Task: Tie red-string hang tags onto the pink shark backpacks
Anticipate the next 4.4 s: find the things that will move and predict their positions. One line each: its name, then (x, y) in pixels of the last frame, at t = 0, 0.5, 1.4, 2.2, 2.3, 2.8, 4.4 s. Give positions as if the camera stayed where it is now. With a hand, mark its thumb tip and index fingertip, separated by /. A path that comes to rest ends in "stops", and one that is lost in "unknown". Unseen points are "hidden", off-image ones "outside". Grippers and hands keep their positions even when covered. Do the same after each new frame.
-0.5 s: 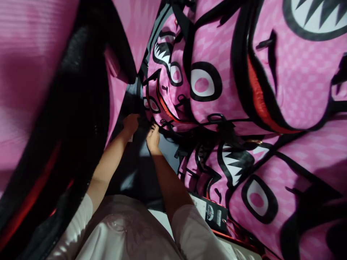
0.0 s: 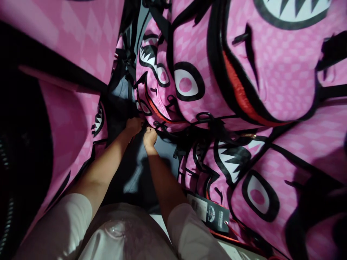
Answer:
red and black hang tag with red string: (131, 139) (135, 135) hidden (141, 141) stops
left hand: (142, 124)/(143, 124) (135, 125)/(139, 123) (145, 129)/(144, 130) stops
right hand: (149, 129)/(146, 130) (148, 131)/(147, 131) (144, 129)/(146, 129) (145, 125)/(146, 128) stops

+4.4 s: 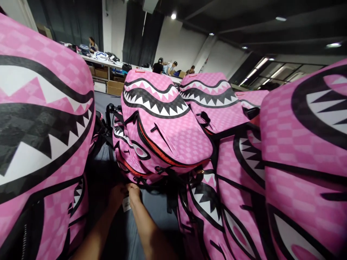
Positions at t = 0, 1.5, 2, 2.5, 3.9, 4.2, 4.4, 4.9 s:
red and black hang tag with red string: (126, 204) (122, 200) (121, 201) hidden hidden hidden outside hidden
left hand: (124, 190)/(126, 190) (124, 188)/(125, 188) (123, 189)/(123, 189) (133, 181)/(134, 178) unknown
right hand: (126, 185)/(125, 186) (126, 182)/(126, 186) (123, 185)/(124, 185) (135, 193)/(137, 189) unknown

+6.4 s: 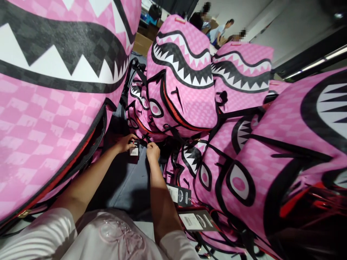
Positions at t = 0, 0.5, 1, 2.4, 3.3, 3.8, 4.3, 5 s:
left hand: (135, 145)/(137, 139) (137, 142)/(143, 140) (140, 142)/(142, 143) (141, 145)/(141, 146) (140, 144)/(141, 145) (141, 143)/(141, 145) stops
right hand: (150, 147)/(146, 147) (142, 146)/(142, 146) (142, 141)/(144, 141) (142, 140)/(142, 143) (142, 141)/(143, 143) (142, 140)/(143, 142) (141, 140)/(142, 142) (141, 140)/(142, 139)

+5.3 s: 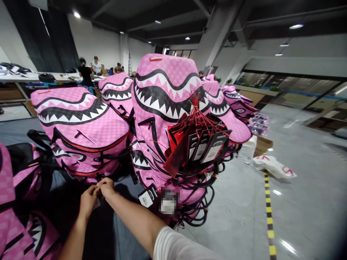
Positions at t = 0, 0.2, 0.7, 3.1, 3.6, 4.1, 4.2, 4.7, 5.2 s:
red and black hang tag with red string: hidden hidden hidden (98, 195) (97, 194) (95, 193) (94, 195) (90, 187) (95, 185)
left hand: (99, 188)/(100, 188) (99, 187)/(99, 188) (100, 173)/(99, 170) (78, 170)/(80, 167) (87, 168)/(91, 165) (79, 165)/(81, 162) (77, 168)/(80, 165) (85, 173)/(88, 170) (90, 172)/(93, 171)
right hand: (98, 186)/(97, 185) (98, 185)/(98, 185) (105, 197)/(109, 194) (95, 174)/(97, 168) unknown

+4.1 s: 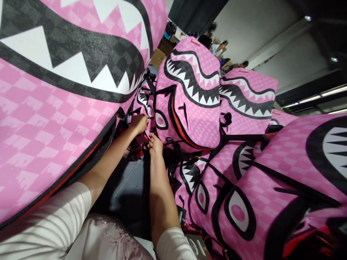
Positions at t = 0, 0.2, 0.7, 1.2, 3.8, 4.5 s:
red and black hang tag with red string: (139, 152) (138, 152) (141, 145) (145, 147) (143, 148) (142, 147)
left hand: (148, 122)/(150, 120) (145, 122)/(147, 121) (147, 132)/(149, 132) (151, 136)/(153, 137) (150, 134)/(150, 134) (150, 134)/(151, 135)

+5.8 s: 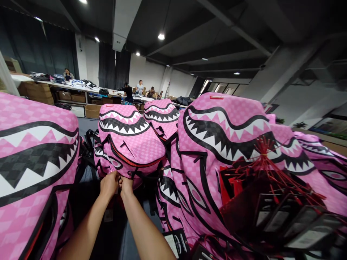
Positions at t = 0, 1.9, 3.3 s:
left hand: (117, 177)/(118, 177) (117, 178)/(119, 178) (276, 159)/(262, 147)

